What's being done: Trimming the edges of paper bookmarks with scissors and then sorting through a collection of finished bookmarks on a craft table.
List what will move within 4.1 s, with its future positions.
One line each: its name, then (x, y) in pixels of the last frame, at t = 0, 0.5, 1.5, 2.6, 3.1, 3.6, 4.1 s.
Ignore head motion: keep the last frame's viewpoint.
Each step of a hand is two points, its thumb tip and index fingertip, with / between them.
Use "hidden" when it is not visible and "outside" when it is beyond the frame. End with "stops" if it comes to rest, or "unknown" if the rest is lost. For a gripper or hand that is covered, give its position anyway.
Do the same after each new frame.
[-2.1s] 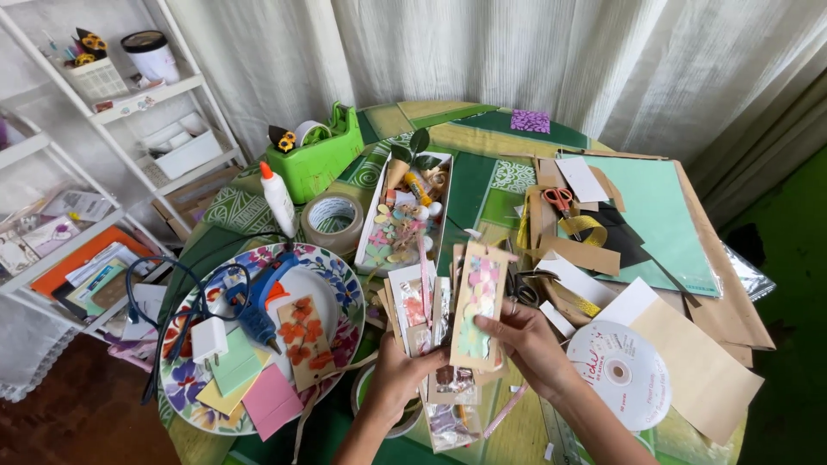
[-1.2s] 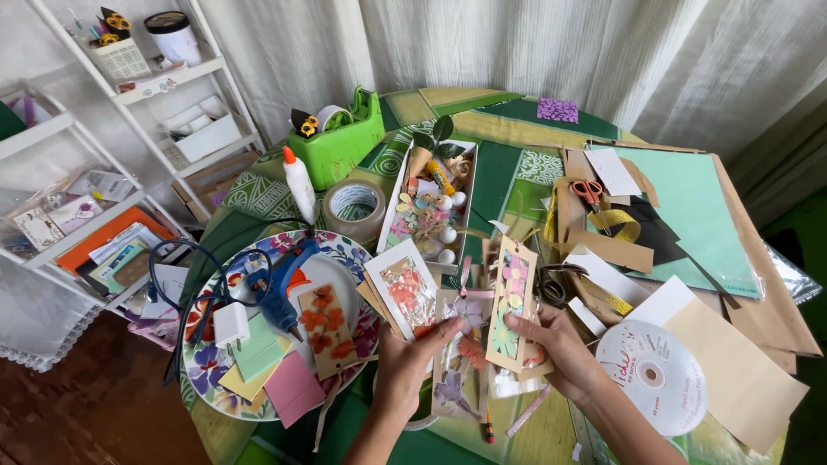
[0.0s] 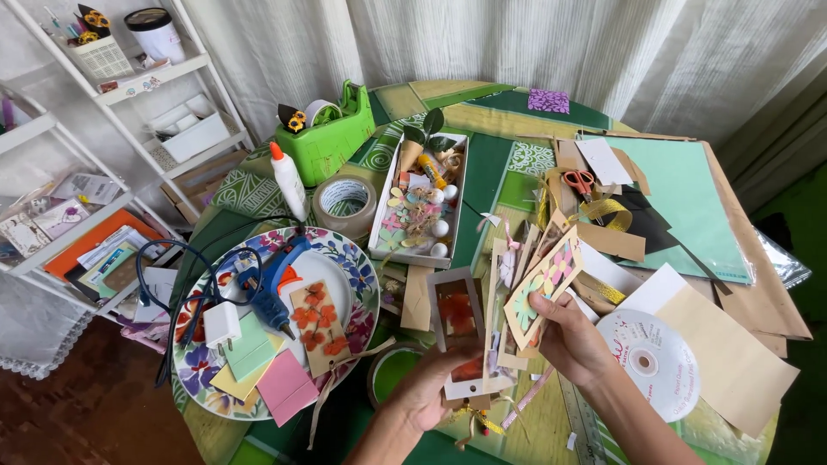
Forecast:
stack of floral paper bookmarks: (535, 291) (536, 291) (524, 289) (550, 276) (549, 275) (553, 269) (529, 286)
white bookmark with orange flowers: (460, 329) (473, 340) (436, 316) (449, 318) (480, 336) (482, 305) (443, 285)
brown two-window flower bookmark: hidden hidden hidden (413, 306) (448, 319) (426, 323) (419, 325)
left hand: (481, 354)/(493, 335) (493, 355)/(516, 359) (485, 341)/(473, 307) (450, 317)/(470, 313) (478, 343)/(440, 341) (433, 309)/(444, 305) (449, 324)/(442, 300)
right hand: (530, 299)/(516, 294) (531, 298)/(515, 281) (510, 313)/(520, 323) (540, 283)/(527, 281) (532, 288)/(533, 285) (541, 273)/(537, 276) (520, 295)/(511, 288)

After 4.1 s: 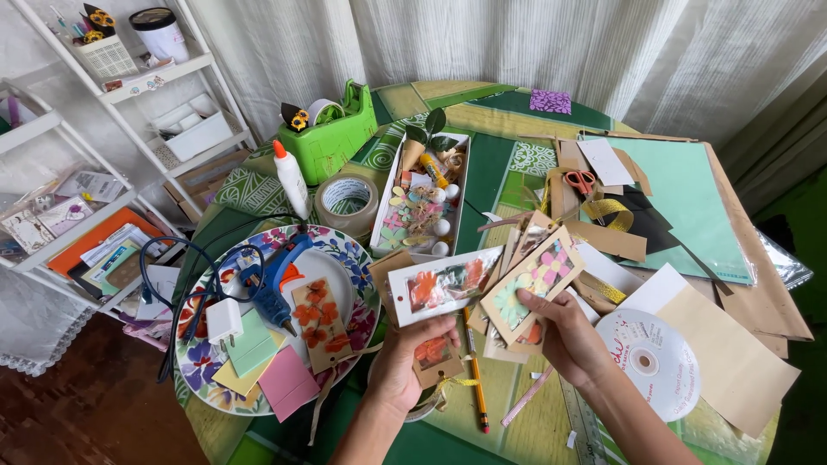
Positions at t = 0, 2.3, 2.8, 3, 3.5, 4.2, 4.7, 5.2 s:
stack of floral paper bookmarks: (530, 285) (535, 281) (538, 284) (541, 285) (519, 295) (507, 296) (520, 289) (557, 271)
white bookmark with orange flowers: (445, 284) (490, 297) (491, 300) (492, 299) (482, 306) (477, 308) (481, 298) (523, 270)
brown two-window flower bookmark: (420, 323) hidden (388, 295) (434, 300) (453, 374) (437, 300) (439, 284) (436, 310)
right hand: (521, 294)/(512, 288) (520, 286)/(518, 284) (527, 292)/(525, 281) (528, 291)/(527, 279) (510, 309)/(506, 304) (500, 299)/(488, 302) (509, 300)/(531, 306) (545, 271)/(548, 261)

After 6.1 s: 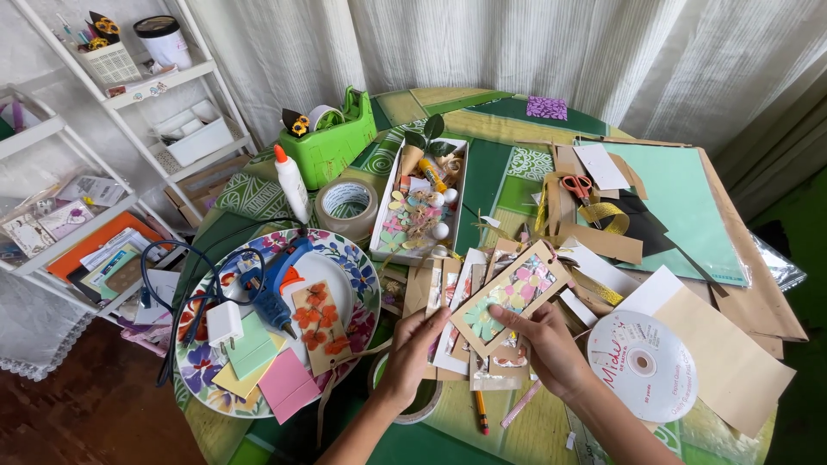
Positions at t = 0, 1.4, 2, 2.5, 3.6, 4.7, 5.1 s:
stack of floral paper bookmarks: (501, 304) (494, 303) (532, 278) (495, 291) (485, 300) (474, 299) (470, 303)
white bookmark with orange flowers: (460, 313) (442, 300) (413, 282) (420, 286) hidden hidden hidden
brown two-window flower bookmark: (429, 304) (418, 294) (391, 282) (401, 285) (417, 287) (397, 282) (382, 284)
left hand: (444, 311)/(434, 343) (438, 307)/(448, 291) (423, 308)/(425, 301) (428, 311)/(433, 299) (448, 338)/(453, 318) (449, 334)/(436, 306) (440, 321)/(428, 299)
right hand: (495, 311)/(542, 323) (496, 317)/(541, 330) (526, 287)/(523, 277) (508, 303)/(536, 322) (486, 318)/(497, 314) (489, 316)/(482, 304) (483, 324)/(492, 328)

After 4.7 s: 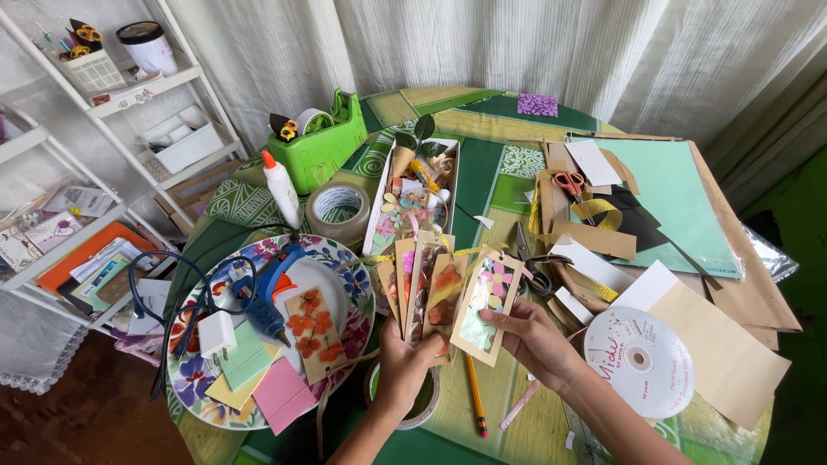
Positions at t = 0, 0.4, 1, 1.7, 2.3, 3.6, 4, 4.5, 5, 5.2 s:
stack of floral paper bookmarks: (468, 301) (464, 305) (500, 293) (466, 291) (463, 313) (472, 302) (473, 302) (473, 307) (473, 308) (498, 299)
white bookmark with orange flowers: hidden hidden hidden hidden hidden (409, 293) (409, 292) (425, 299) (448, 315) (464, 303)
brown two-window flower bookmark: (390, 287) (374, 289) (391, 290) (381, 285) (399, 289) (392, 289) (395, 289) (402, 293) (421, 311) (426, 308)
left hand: (444, 338)/(430, 309) (434, 324)/(422, 302) (447, 322)/(451, 316) (439, 320)/(427, 312) (449, 327)/(437, 320) (435, 316)/(435, 326) (424, 312)/(431, 304) (439, 318)/(446, 319) (423, 316)/(433, 315) (430, 313)/(438, 309)
right hand: (484, 318)/(476, 306) (477, 327)/(487, 330) (509, 296)/(502, 293) (510, 294)/(512, 273) (477, 323)/(493, 328) (484, 312)/(537, 331) (482, 314)/(538, 331) (482, 320)/(502, 332) (480, 321)/(487, 298) (490, 311)/(502, 298)

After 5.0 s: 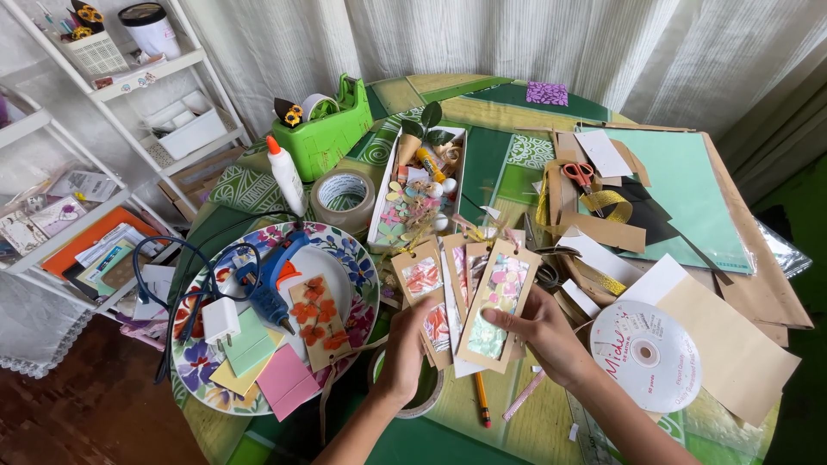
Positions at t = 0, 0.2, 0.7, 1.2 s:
stack of floral paper bookmarks: (481, 301) (506, 292) (493, 308) (497, 298)
white bookmark with orange flowers: (455, 307) (471, 295) hidden hidden
brown two-window flower bookmark: (428, 302) (432, 300) (455, 300) hidden
left hand: (430, 308)/(440, 306) (437, 305)/(444, 301) (465, 329)/(479, 321) (445, 306)/(430, 339)
right hand: (488, 314)/(495, 291) (498, 304)/(510, 291) (491, 316)/(522, 323) (503, 297)/(504, 290)

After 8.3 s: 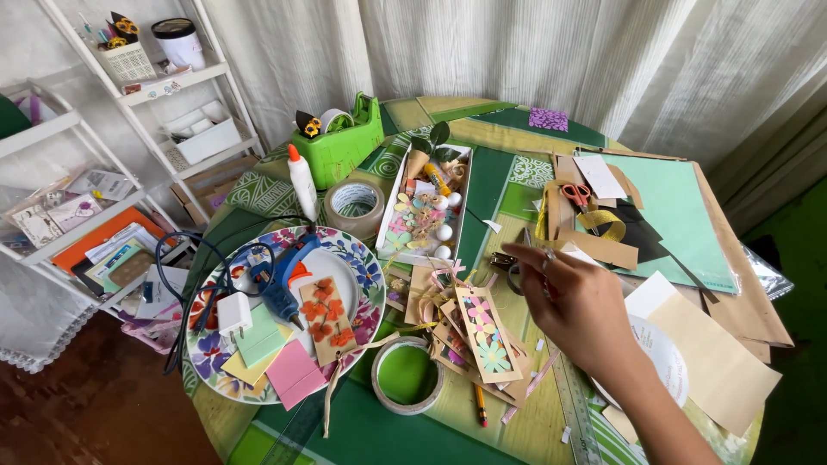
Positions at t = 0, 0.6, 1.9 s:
right hand: (531, 270)/(511, 259) (522, 292)/(524, 310) (521, 292)/(501, 282)

